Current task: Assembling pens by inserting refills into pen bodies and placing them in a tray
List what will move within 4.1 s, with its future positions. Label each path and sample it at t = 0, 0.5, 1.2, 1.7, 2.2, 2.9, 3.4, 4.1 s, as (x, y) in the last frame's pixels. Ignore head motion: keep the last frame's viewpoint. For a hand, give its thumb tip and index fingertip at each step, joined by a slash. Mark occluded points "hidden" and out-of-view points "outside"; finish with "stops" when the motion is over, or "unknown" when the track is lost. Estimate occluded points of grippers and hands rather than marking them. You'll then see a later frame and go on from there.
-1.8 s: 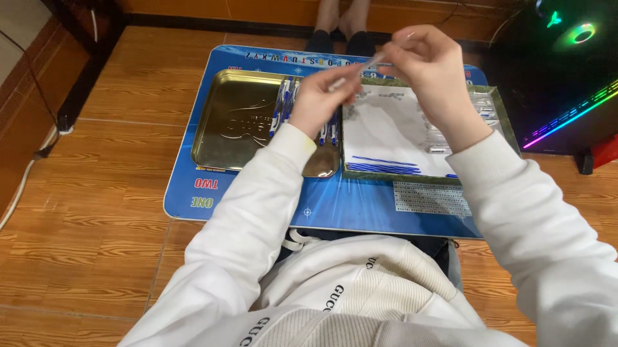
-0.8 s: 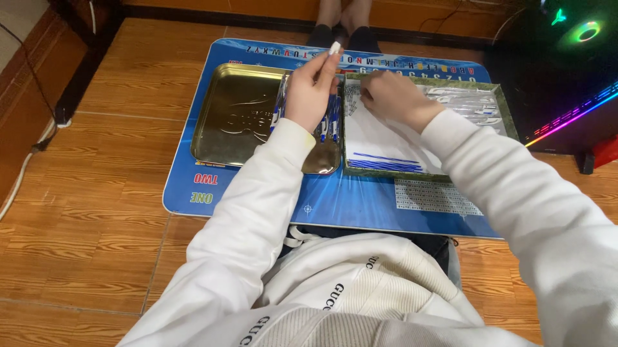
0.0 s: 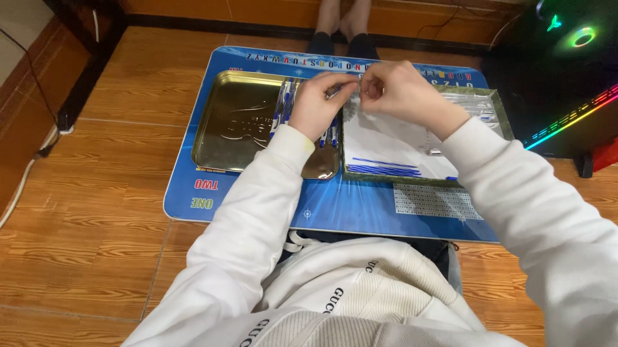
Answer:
clear pen barrel with white clip: (338, 90) (340, 92) (339, 89) (341, 86) (333, 89) (347, 102) (351, 103) (356, 103)
thin blue ink refill: hidden hidden hidden hidden (385, 161) (399, 143) (387, 98) (374, 99)
left hand: (354, 90)/(354, 81) (357, 94)/(359, 86) (357, 89)/(359, 80) (359, 88)/(357, 77) (356, 81)/(355, 75) (368, 98)/(374, 94) (368, 100)/(375, 96) (376, 104)/(377, 97)
right hand: (365, 104)/(367, 95) (373, 94)/(369, 84) (368, 82)/(366, 76) (371, 79)/(366, 72) (372, 153)/(375, 147) (388, 139)/(379, 138) (415, 98)/(407, 101) (405, 94)/(394, 72)

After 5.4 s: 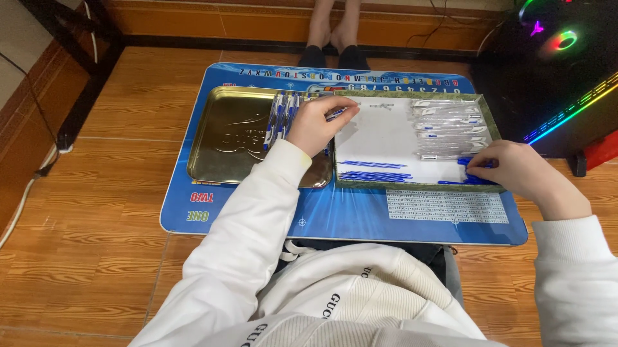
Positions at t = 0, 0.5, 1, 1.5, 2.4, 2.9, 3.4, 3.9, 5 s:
clear pen barrel with white clip: (334, 114) (335, 114) (336, 115) (382, 134) (387, 140) (392, 143) (381, 125) (276, 87) hidden
blue pen plunger: hidden hidden (485, 172) (431, 118) (429, 124) (424, 126) (398, 115) hidden hidden
left hand: (357, 112)/(355, 106) (357, 113)/(356, 106) (357, 113)/(357, 107) (404, 135)/(408, 131) (412, 141)/(416, 132) (406, 136)/(416, 140) (401, 124)/(402, 103) (289, 80)/(275, 51) (266, 105)/(272, 106)
right hand: (474, 173)/(475, 169) (474, 172)/(475, 169) (483, 180)/(483, 176) (443, 118)/(451, 105) (426, 125)/(445, 117) (436, 124)/(436, 116) (415, 131)/(416, 94) (427, 128)/(445, 98) (419, 133)/(431, 104)

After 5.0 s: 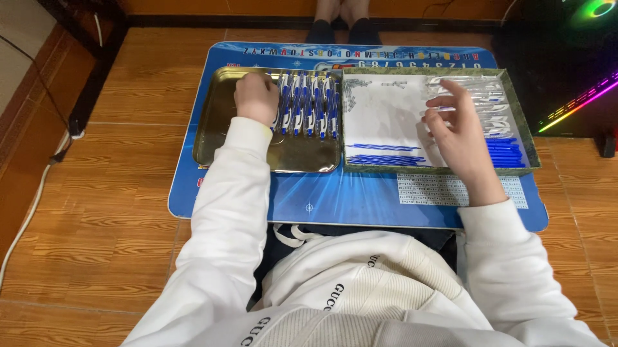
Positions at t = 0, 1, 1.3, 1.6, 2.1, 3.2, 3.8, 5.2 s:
clear pen barrel with white clip: hidden hidden hidden hidden (456, 90) (441, 73) (338, 81) (338, 80)
left hand: (269, 87)/(275, 87) (269, 83)/(271, 78) (270, 82)/(272, 77) (271, 81)/(273, 75) (271, 80)/(274, 76) (382, 87)/(390, 58) (345, 82)/(351, 70) (362, 75)/(364, 70)
right hand: (430, 113)/(444, 80) (465, 105)/(464, 97) (465, 100)/(468, 96) (465, 103)/(470, 95) (436, 96)/(434, 84) (422, 74)/(426, 58) (372, 93)/(375, 87) (373, 71)/(369, 64)

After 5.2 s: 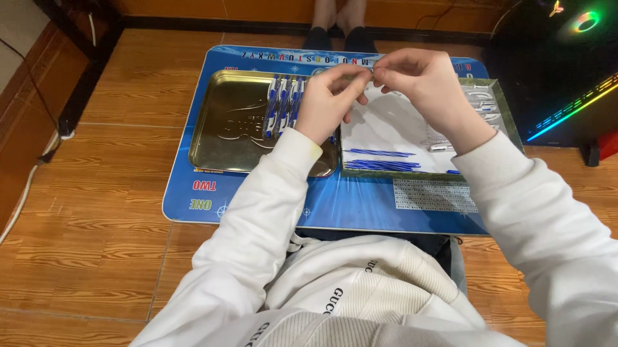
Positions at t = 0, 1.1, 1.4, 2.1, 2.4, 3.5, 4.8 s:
clear pen barrel with white clip: (343, 84) (338, 83) (336, 78) (341, 94) (341, 101) (353, 102) (352, 106)
thin blue ink refill: hidden hidden hidden (380, 163) (400, 145) (378, 93) hidden
left hand: (367, 80)/(369, 74) (361, 72)/(366, 67) (360, 68)/(364, 64) (360, 87)/(367, 87) (357, 101)/(363, 96) (377, 101)/(375, 98) (377, 106)/(375, 104)
right hand: (379, 76)/(374, 69) (386, 159)/(385, 148) (383, 166)/(383, 162) (382, 165)/(382, 161) (391, 152)/(382, 148) (409, 135)/(398, 119) (489, 150)/(485, 140)

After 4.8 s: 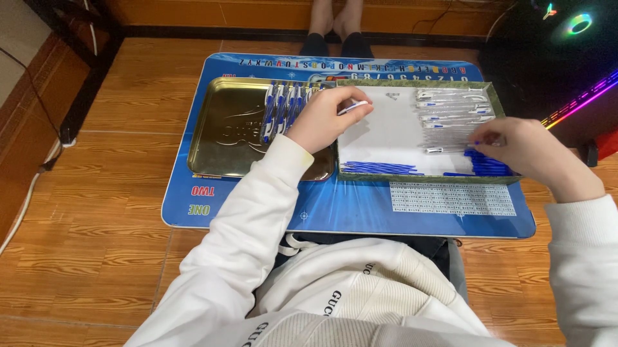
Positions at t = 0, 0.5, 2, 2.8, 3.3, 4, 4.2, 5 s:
clear pen barrel with white clip: (346, 110) (372, 117) (366, 99) (220, 82) (224, 63) (247, 111) (257, 111) (257, 113)
blue pen plunger: (480, 145) (410, 99) (384, 88) (224, 72) (195, 34) hidden hidden hidden
left hand: (369, 109)/(368, 107) (396, 116)/(400, 113) (374, 98)/(383, 84) (227, 87)/(221, 72) (220, 58)/(211, 47) (243, 122)/(245, 117) (253, 121)/(252, 115) (277, 99)/(278, 90)
right hand: (482, 150)/(478, 141) (426, 93)/(429, 79) (430, 97)/(418, 86) (424, 112)/(416, 105) (424, 117)/(416, 110) (426, 118)/(417, 107) (449, 111)/(447, 100) (451, 117)/(453, 111)

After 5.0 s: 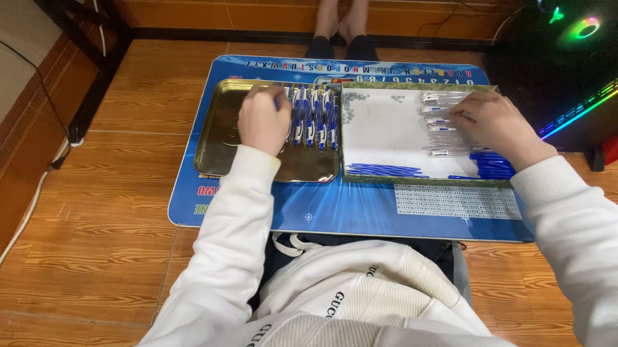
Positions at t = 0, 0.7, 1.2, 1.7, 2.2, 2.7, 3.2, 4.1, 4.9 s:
clear pen barrel with white clip: (456, 126) (457, 125) (411, 88) (311, 66) (316, 74) (327, 79) (330, 87) (336, 96) (330, 97)
left hand: (282, 100)/(283, 92) (326, 95)/(328, 90) (409, 103)/(415, 96) (319, 75)/(316, 63) (329, 76)/(324, 73) (338, 82)/(331, 83) (335, 89)/(341, 64) (354, 95)/(353, 88) (350, 88)/(354, 83)
right hand: (455, 119)/(458, 113) (457, 128)/(454, 122) (437, 73)/(429, 66) (364, 111)/(361, 105) (359, 107)/(354, 98) (355, 103)/(356, 101) (366, 98)/(366, 94) (362, 90)/(359, 84) (369, 164)/(369, 150)

